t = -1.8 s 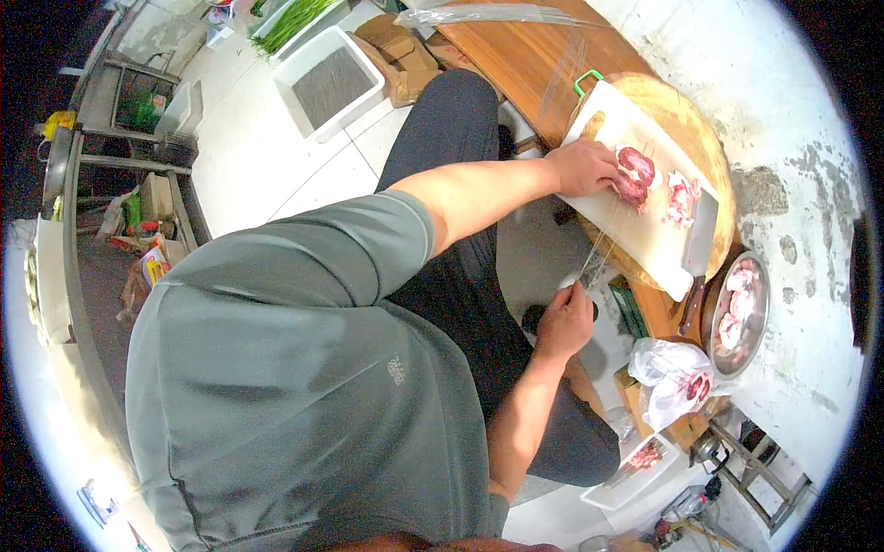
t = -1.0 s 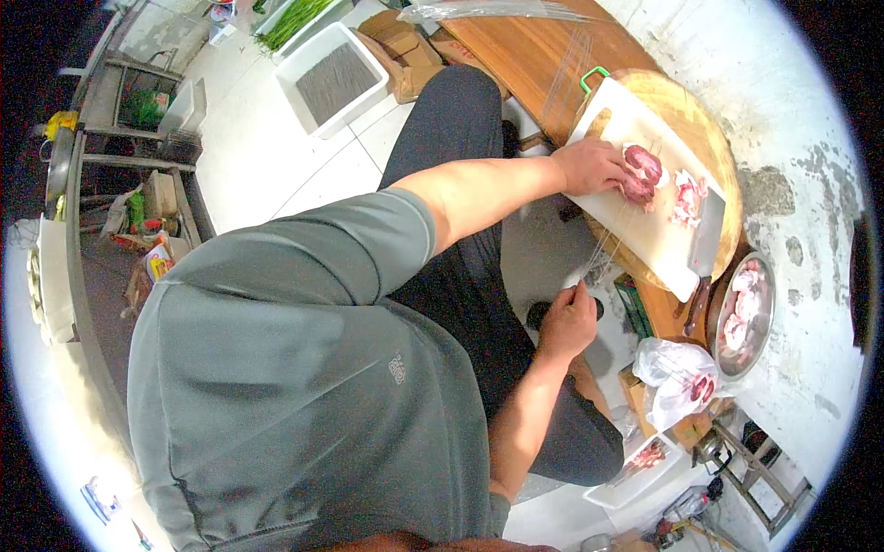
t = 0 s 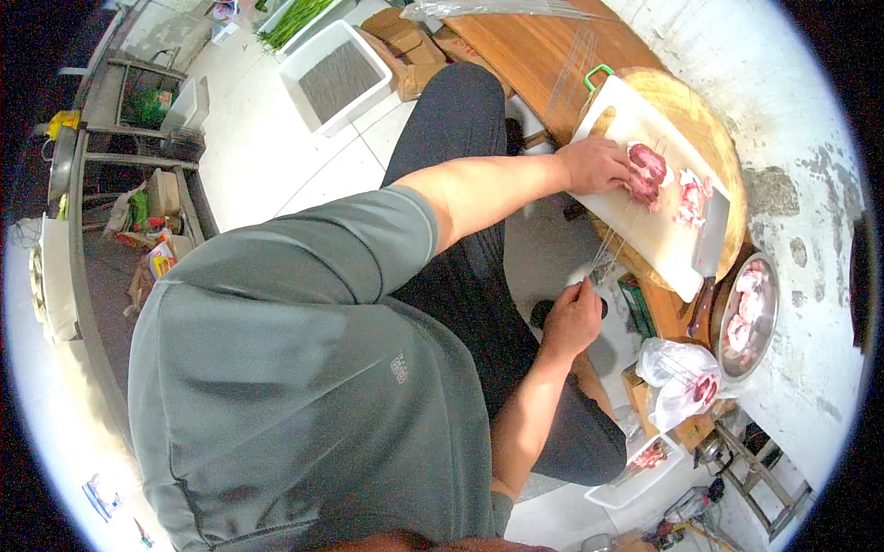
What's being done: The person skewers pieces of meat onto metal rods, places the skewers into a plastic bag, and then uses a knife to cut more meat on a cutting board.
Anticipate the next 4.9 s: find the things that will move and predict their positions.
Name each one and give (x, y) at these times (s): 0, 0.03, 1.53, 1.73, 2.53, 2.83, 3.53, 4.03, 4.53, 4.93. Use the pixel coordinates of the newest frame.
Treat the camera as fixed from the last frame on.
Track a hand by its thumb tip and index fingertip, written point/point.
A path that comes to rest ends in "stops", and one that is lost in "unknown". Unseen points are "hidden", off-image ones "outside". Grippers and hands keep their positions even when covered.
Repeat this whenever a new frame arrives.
bunch of metal skewers: (606, 250) (608, 249) (616, 239) (616, 236) (616, 232) (617, 230) (622, 222) (620, 221) (626, 215) (632, 212)
left hand: (620, 187)/(625, 180) (620, 187)/(625, 180) (622, 186)/(631, 185) (622, 186)/(630, 185) (625, 174)/(630, 167) (639, 158)/(642, 155) (634, 155)/(636, 151) stops
right hand: (577, 285)/(585, 278) (578, 284)/(585, 278) (590, 262)/(597, 256) (592, 263)/(598, 258) (592, 253)/(596, 252) (587, 254)/(592, 251) (597, 245)/(598, 248) (597, 240)/(601, 237) (604, 234)/(606, 234) (609, 227)/(612, 230)

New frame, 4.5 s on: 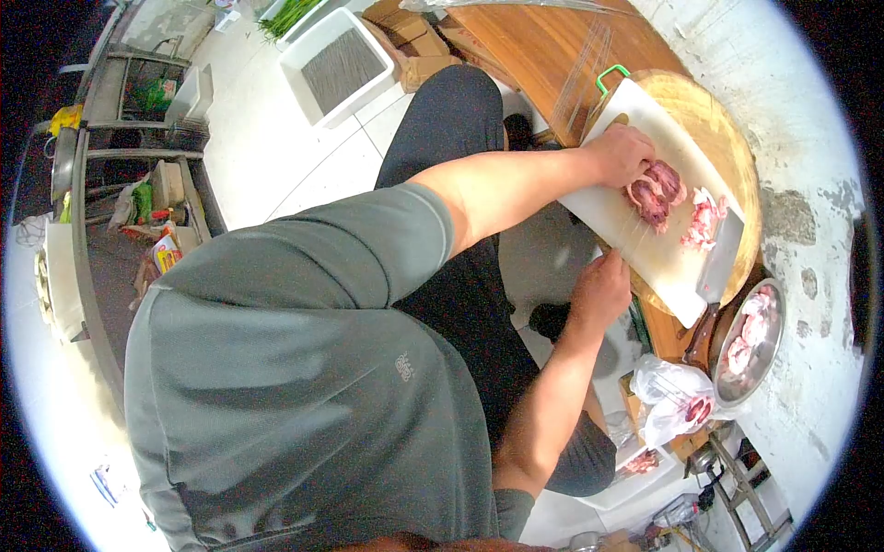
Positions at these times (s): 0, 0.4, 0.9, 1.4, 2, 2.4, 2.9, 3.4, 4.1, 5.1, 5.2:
bunch of metal skewers: (630, 237) (637, 232) (628, 245) (636, 234) (631, 251) (625, 249) (624, 250) (657, 270) (681, 419) (686, 403) (686, 403)
split red piece of meat: (656, 193) (658, 192) (657, 193) (657, 193) (656, 195) (657, 194) (655, 193) (696, 212) (701, 413) stops
left hand: (646, 168)/(646, 165) (648, 167)/(647, 165) (645, 168)/(651, 162) (645, 170)/(652, 165) (653, 171)/(658, 166) (654, 189)/(663, 173) (657, 172)/(657, 162) (657, 158)/(657, 150) (655, 160)/(653, 154) (650, 174)/(648, 158) (652, 174)/(649, 155)
right hand: (605, 256)/(607, 256) (610, 247)/(614, 251) (604, 266)/(610, 259) (613, 250)/(617, 247) (617, 273)/(626, 275) (609, 270)/(603, 281) (602, 261)/(594, 268) (633, 297)/(623, 292) (682, 425)/(681, 421) (703, 344)/(705, 351) (702, 328)/(708, 336)

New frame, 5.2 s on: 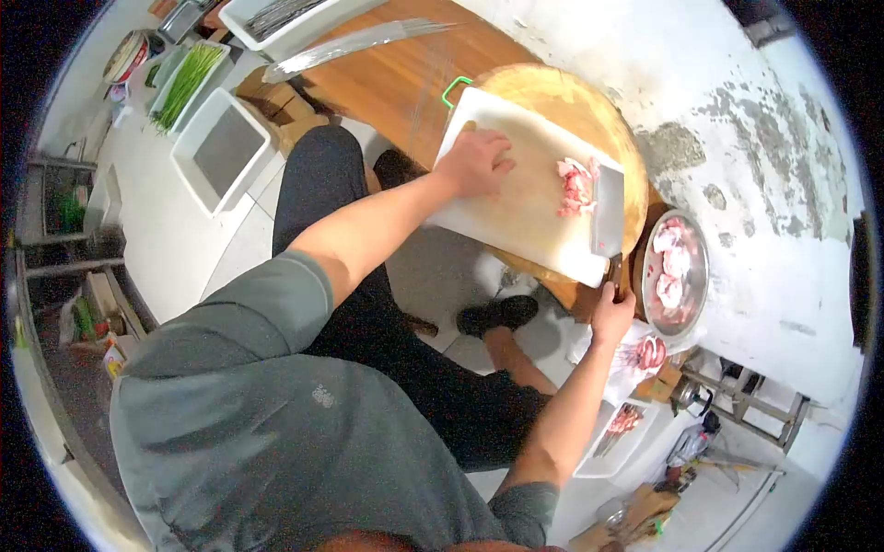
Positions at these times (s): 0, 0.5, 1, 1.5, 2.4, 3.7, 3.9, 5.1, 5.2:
cleaver with wooden handle: (608, 218) (609, 223) (615, 222) (607, 216) (577, 216) (712, 328) (715, 325) (683, 259) (671, 250)
pile of fat trimmings: (576, 186) (576, 186) (586, 185) (582, 185) (582, 167) (650, 275) (650, 275) hidden hidden
white fat-covered piece of meat: (668, 237) (668, 237) (668, 237) (668, 237) (668, 237) (672, 234) (674, 236) (601, 152) (567, 160)
left hand: (508, 165)/(502, 149) (520, 192)/(525, 152) (586, 198)/(594, 176) (584, 206)/(591, 185) (599, 176)/(596, 164) (668, 253)/(671, 231) (669, 259)/(671, 235) (598, 166)/(609, 147) (560, 168)/(576, 149)
right hand: (610, 281)/(622, 286) (606, 287)/(613, 291) (613, 282)/(620, 283) (601, 276)/(608, 278) (574, 264)/(578, 268) (687, 357)/(679, 365) (688, 356)/(682, 364) (663, 321)/(665, 322) (655, 313)/(659, 317)

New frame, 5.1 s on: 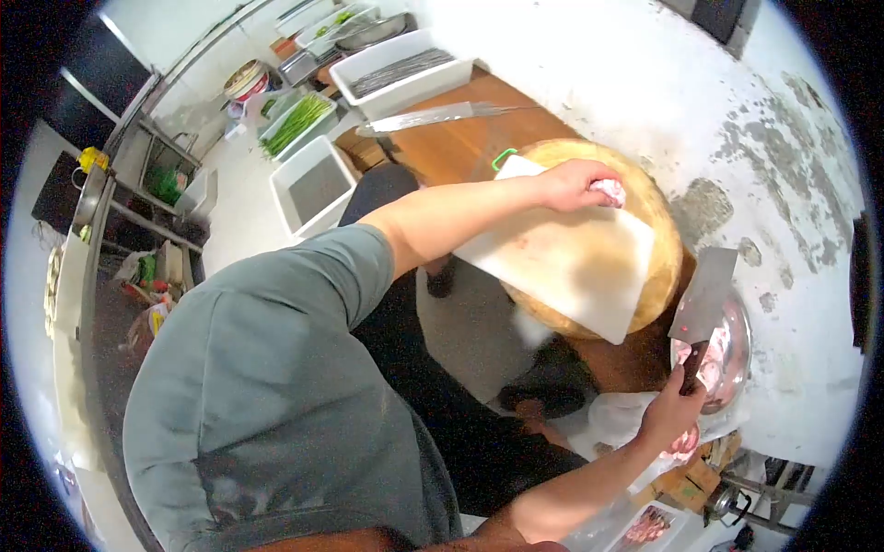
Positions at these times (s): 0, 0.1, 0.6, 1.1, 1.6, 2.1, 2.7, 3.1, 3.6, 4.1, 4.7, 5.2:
cleaver with wooden handle: (704, 299) (689, 290) (609, 258) (609, 263) (603, 264) (574, 248) (564, 253) (565, 223) (563, 244) (559, 244) (559, 236) (566, 239)
white fat-covered piece of meat: (608, 192) (585, 208) (554, 233) (543, 222) (547, 227) (547, 229) (551, 235) (548, 234) stops
left hand: (606, 205)/(617, 188) (578, 216)/(592, 198) (539, 238)/(560, 219) (553, 208)/(535, 210) (559, 220)/(556, 216) (548, 238)/(548, 226) (547, 243)/(559, 229) (547, 243)/(559, 229) (535, 241)/(552, 229) stops
right hand: (683, 368)/(688, 375) (672, 358)/(680, 368) (608, 320)/(627, 324) (607, 320)/(627, 316) (590, 322)/(610, 310) (564, 317)/(588, 294) (555, 314)/(579, 290) (559, 278)/(577, 263) (550, 308)/(576, 287) (560, 312)/(579, 282) (569, 297)/(581, 271) (555, 302)/(581, 284)

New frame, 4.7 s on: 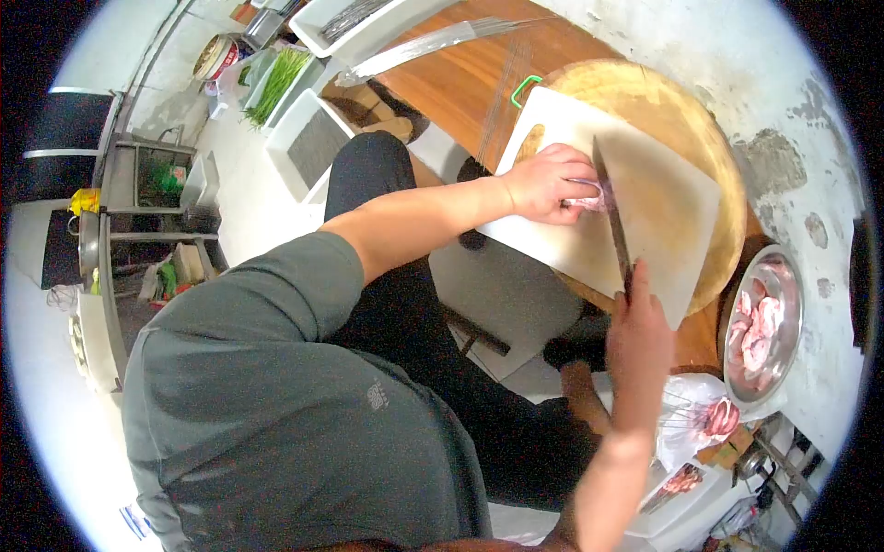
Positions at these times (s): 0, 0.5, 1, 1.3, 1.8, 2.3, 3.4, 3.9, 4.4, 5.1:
cleaver with wooden handle: (612, 214) (622, 220) (624, 229) (603, 182) (615, 230) (599, 234) (628, 229) (644, 247) (613, 241) (572, 241)
left hand: (576, 206)/(593, 196) (575, 206)/(592, 197) (575, 203)/(592, 195) (573, 204)/(590, 194) (574, 203)/(587, 185) (581, 209)/(594, 195) (577, 200)/(582, 181) (566, 212)/(591, 188) (568, 206)/(582, 174) (574, 200)/(581, 189)
right hand: (623, 300)/(640, 264) (606, 309)/(639, 282) (640, 314)/(655, 280) (613, 263)/(632, 233) (583, 310)/(614, 290) (548, 322)/(589, 297) (598, 286)/(629, 268) (605, 308)/(624, 289) (571, 310)/(606, 291) (525, 333)/(564, 304)

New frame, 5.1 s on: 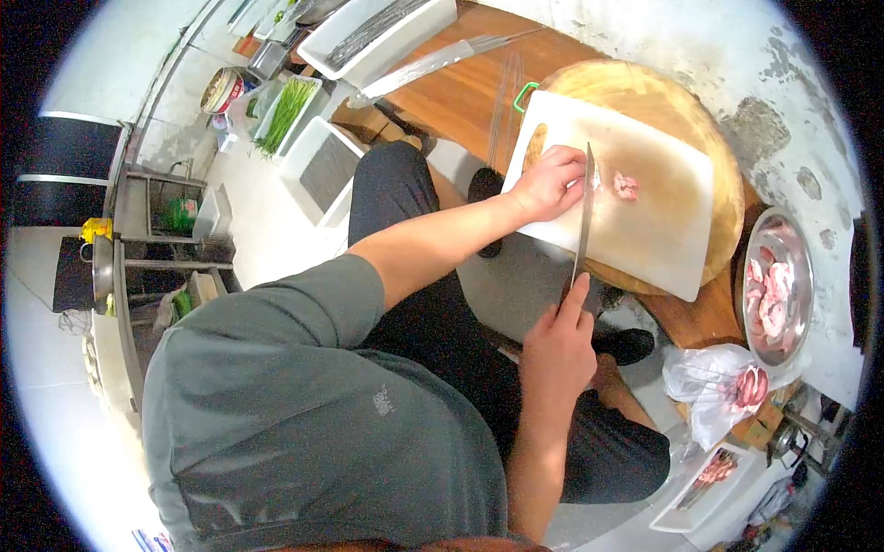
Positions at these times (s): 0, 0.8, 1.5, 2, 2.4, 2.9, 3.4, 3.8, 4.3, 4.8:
cleaver with wooden handle: (586, 214) (608, 180) (583, 199) (588, 184) (600, 170) (600, 191) (612, 171) (630, 213) (606, 219) (605, 216)
white fat-covered piece of meat: (580, 179) (586, 178) (579, 177) (581, 177) (587, 178) (587, 178) (588, 177) (582, 176) (572, 158) (577, 180)
left hand: (582, 185)/(587, 175) (584, 185)/(588, 177) (584, 184)/(588, 172) (584, 184)/(588, 172) (584, 182)/(587, 175) (582, 179)/(587, 169) (581, 181)/(586, 171) (584, 195)/(585, 164) (574, 162)/(574, 150) (569, 204)/(587, 165)
right hand: (553, 308)/(586, 274) (589, 245)/(619, 223) (549, 294)/(582, 263) (552, 275)/(584, 244) (574, 240)/(606, 220) (562, 276)/(601, 251) (595, 234)/(617, 218) (597, 281)/(626, 268) (583, 294)/(605, 272) (581, 289)/(606, 268)

